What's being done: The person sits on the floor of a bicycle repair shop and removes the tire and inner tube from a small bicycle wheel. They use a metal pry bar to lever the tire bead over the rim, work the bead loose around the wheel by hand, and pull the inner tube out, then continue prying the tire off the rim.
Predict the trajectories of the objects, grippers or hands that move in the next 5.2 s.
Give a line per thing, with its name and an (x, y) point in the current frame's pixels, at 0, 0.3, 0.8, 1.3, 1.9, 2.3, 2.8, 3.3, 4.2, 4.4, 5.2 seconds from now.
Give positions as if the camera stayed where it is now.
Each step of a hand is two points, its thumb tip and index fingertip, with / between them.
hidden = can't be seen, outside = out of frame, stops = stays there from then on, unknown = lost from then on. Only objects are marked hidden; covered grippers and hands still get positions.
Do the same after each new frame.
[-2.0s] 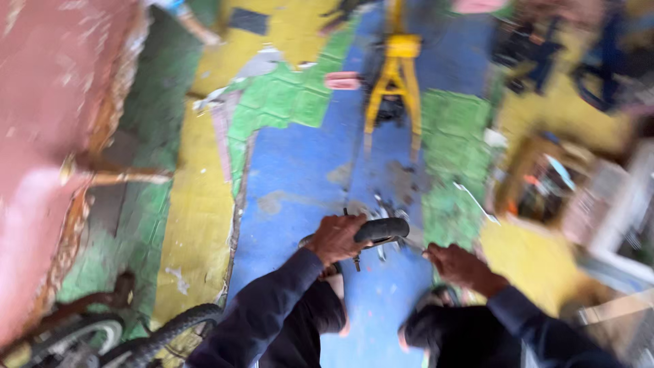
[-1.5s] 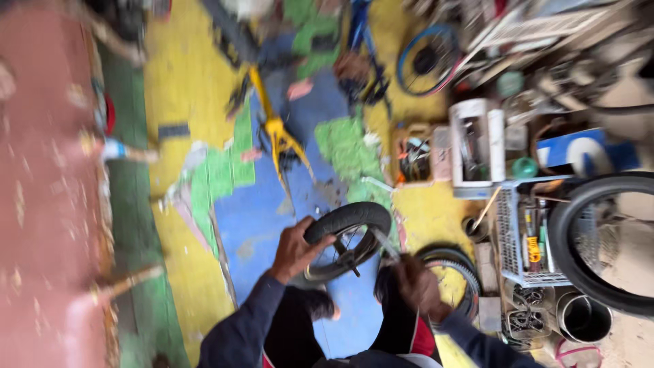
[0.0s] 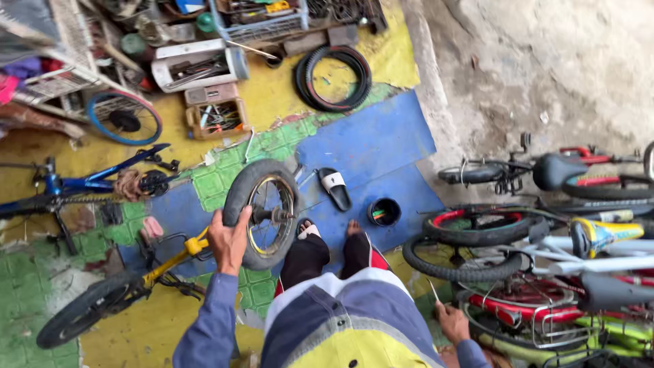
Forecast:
small bicycle wheel with black tire: (262, 215) (241, 205) (242, 191) (295, 175) (330, 197) (336, 196) (338, 179) stops
flat metal pry bar: (436, 296) (414, 288) (406, 268) (359, 146) (387, 233) (375, 223) (367, 210) (348, 229) stops
green-handled brush: (378, 214) (378, 214) (378, 214) (378, 214) (378, 214) (378, 214) (378, 214) (378, 214) (384, 201) (384, 200) (339, 201)
left hand: (249, 208)/(237, 215) (231, 197)/(218, 206) (232, 185)/(217, 190) (292, 162)/(272, 158) (331, 190)/(315, 188) (338, 187)/(326, 186) (343, 170)/(333, 158) (342, 169)/(332, 164) stops
right hand: (431, 290)/(434, 303) (409, 280)/(408, 299) (402, 262)/(400, 279) (360, 160)/(369, 164) (380, 240)/(385, 241) (372, 230)/(381, 225) (376, 216)/(378, 216) (362, 220)/(365, 219) (387, 200)/(391, 202) (386, 196)/(392, 196) (341, 204)/(341, 205)

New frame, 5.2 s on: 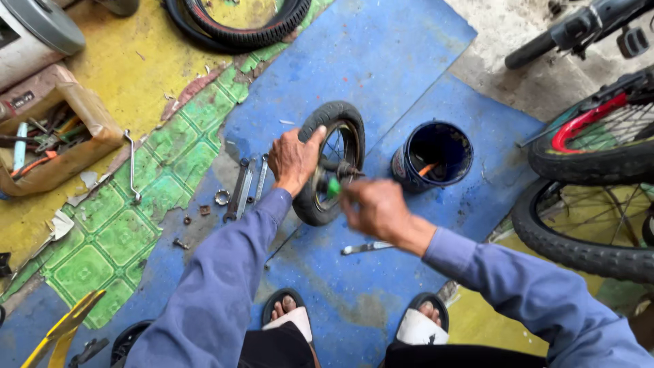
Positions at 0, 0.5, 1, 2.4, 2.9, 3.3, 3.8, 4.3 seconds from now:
small bicycle wheel with black tire: (328, 164) (324, 161) (317, 157) (330, 156) (335, 158) (332, 157) (336, 170) (338, 173)
flat metal pry bar: (376, 245) (376, 245) (376, 245) (376, 245) (383, 243) (440, 179) (446, 148) (400, 152)
green-handled brush: (335, 188) (334, 212) (370, 180) (454, 150) stops
left hand: (324, 129)/(308, 136) (320, 127)/(293, 130) (302, 130)/(279, 132) (329, 130)/(302, 130) (340, 134)/(313, 131) (336, 130)/(316, 130) (337, 147)/(318, 142) (339, 139)/(322, 143)
right hand: (347, 200)/(349, 201) (345, 223)/(337, 210) (366, 181)/(372, 185) (407, 198)/(407, 195) (387, 249)/(387, 239) (456, 192)/(447, 174) (455, 156)/(449, 148) (425, 169)/(412, 151)

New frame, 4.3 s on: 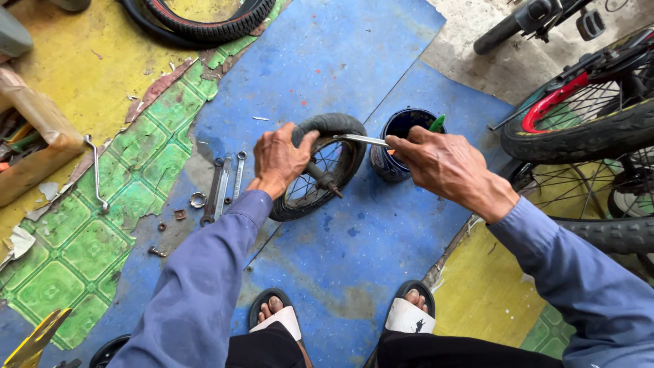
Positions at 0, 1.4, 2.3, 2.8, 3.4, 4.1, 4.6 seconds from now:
small bicycle wheel with black tire: (317, 168) (333, 177) (317, 162) (307, 156) (293, 156) (303, 156) (315, 160)
flat metal pry bar: (376, 141) (381, 154) (339, 174) (333, 151) (333, 167) (352, 130) (370, 129)
left hand: (316, 133)/(298, 138) (346, 159)/(322, 164) (320, 132)/(295, 130) (283, 164)/(272, 129) (279, 147)/(262, 127) (299, 132)/(284, 132) (315, 142)/(303, 140)
right hand: (403, 157)/(389, 140) (406, 148)/(412, 146) (337, 178)/(342, 177) (335, 165)/(338, 158) (327, 175)/(330, 176) (361, 139)/(362, 129) (380, 132)/(391, 132)

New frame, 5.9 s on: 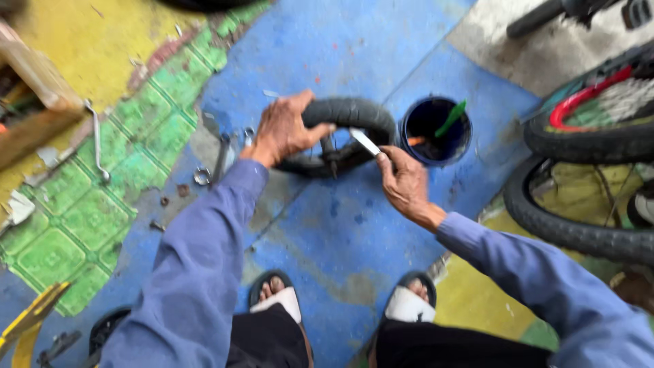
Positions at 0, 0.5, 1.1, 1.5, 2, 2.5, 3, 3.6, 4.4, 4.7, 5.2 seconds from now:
small bicycle wheel with black tire: (330, 138) (319, 131) (296, 136) (298, 137) (308, 141) (308, 133) (302, 135) (294, 121) (300, 132) (308, 136) (312, 134)
flat metal pry bar: (372, 149) (347, 142) (351, 137) (346, 121) (344, 119) (336, 138) (325, 132) (348, 135) (341, 119) (377, 111) (392, 123)
left hand: (332, 128)/(314, 110) (307, 126)/(287, 89) (289, 121)/(281, 81) (294, 107)/(285, 102) (314, 116)/(309, 106) (310, 113)/(302, 92) (300, 108)/(290, 86) (280, 112)/(261, 94) (291, 113)/(284, 105) (306, 119)/(305, 111) (308, 113)/(305, 102)
right hand: (379, 151)/(378, 147) (361, 152)/(358, 151) (359, 153)/(363, 135) (360, 130)/(354, 124) (367, 116)/(372, 125) (339, 145)/(339, 125) (335, 139)/(327, 117) (353, 149)/(355, 138) (354, 120)/(350, 117) (367, 114)/(376, 128) (348, 125)/(358, 135)

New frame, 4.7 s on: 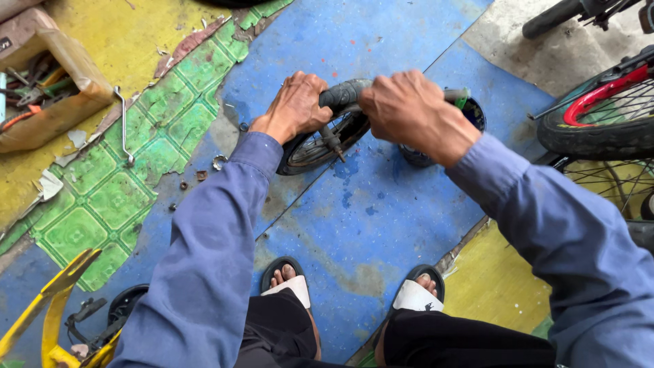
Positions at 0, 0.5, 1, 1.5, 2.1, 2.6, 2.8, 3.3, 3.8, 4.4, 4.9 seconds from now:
small bicycle wheel with black tire: (324, 127) (328, 125) (328, 126) (323, 117) (324, 117) (324, 110) (330, 108) (333, 105) (318, 117) (329, 119) (318, 111)
flat metal pry bar: (393, 102) (407, 115) (355, 112) (339, 126) (339, 123) (350, 116) (350, 128) (323, 154) (356, 117) (346, 120) (339, 137)
left hand: (323, 110)/(322, 102) (325, 104)/(323, 94) (330, 104)/(327, 101) (316, 110)/(313, 77) (302, 101)/(315, 71) (298, 116)/(280, 86) (307, 114)/(288, 89) (318, 105)/(297, 83) (307, 101)/(300, 83) (321, 99)/(319, 91) (308, 103)/(295, 70)
right hand: (383, 105)/(392, 118) (364, 115)/(374, 125) (380, 107)/(380, 121) (338, 134)/(342, 120) (338, 132)/(342, 118) (349, 123)/(353, 120) (343, 122)/(342, 124) (322, 141)/(319, 151) (359, 124)/(365, 115) (357, 125)/(364, 118) (339, 138)/(340, 133)

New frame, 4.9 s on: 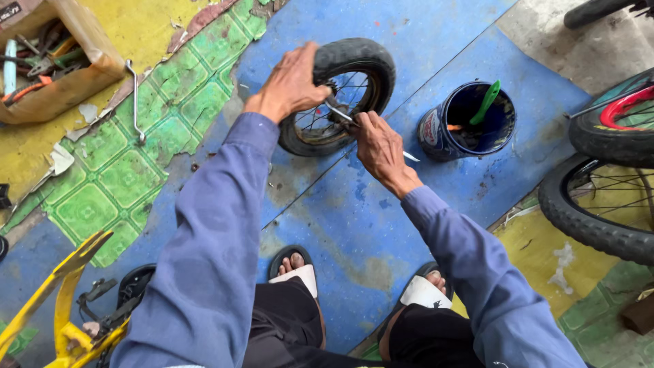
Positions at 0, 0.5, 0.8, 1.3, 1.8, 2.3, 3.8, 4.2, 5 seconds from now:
small bicycle wheel with black tire: (336, 97) (325, 98) (336, 108) (340, 112) (336, 115) (333, 95) (346, 111) stops
flat metal pry bar: (360, 127) (367, 182) (383, 193) stops
left hand: (327, 87)/(315, 51) (297, 88)/(290, 52) (305, 104)/(312, 62) (306, 105)/(322, 65) (352, 92)/(379, 65) (327, 87)/(354, 51) (363, 128)/(353, 102) (364, 129)/(356, 106) (368, 126)/(360, 100)
right hand: (356, 127)/(358, 122) (368, 165)/(375, 154) (370, 109)/(417, 63) (372, 120)/(386, 98) (365, 165)/(359, 138) (364, 144)/(354, 132) (368, 180)/(364, 163) (362, 183)/(366, 169) (361, 185)/(365, 167)

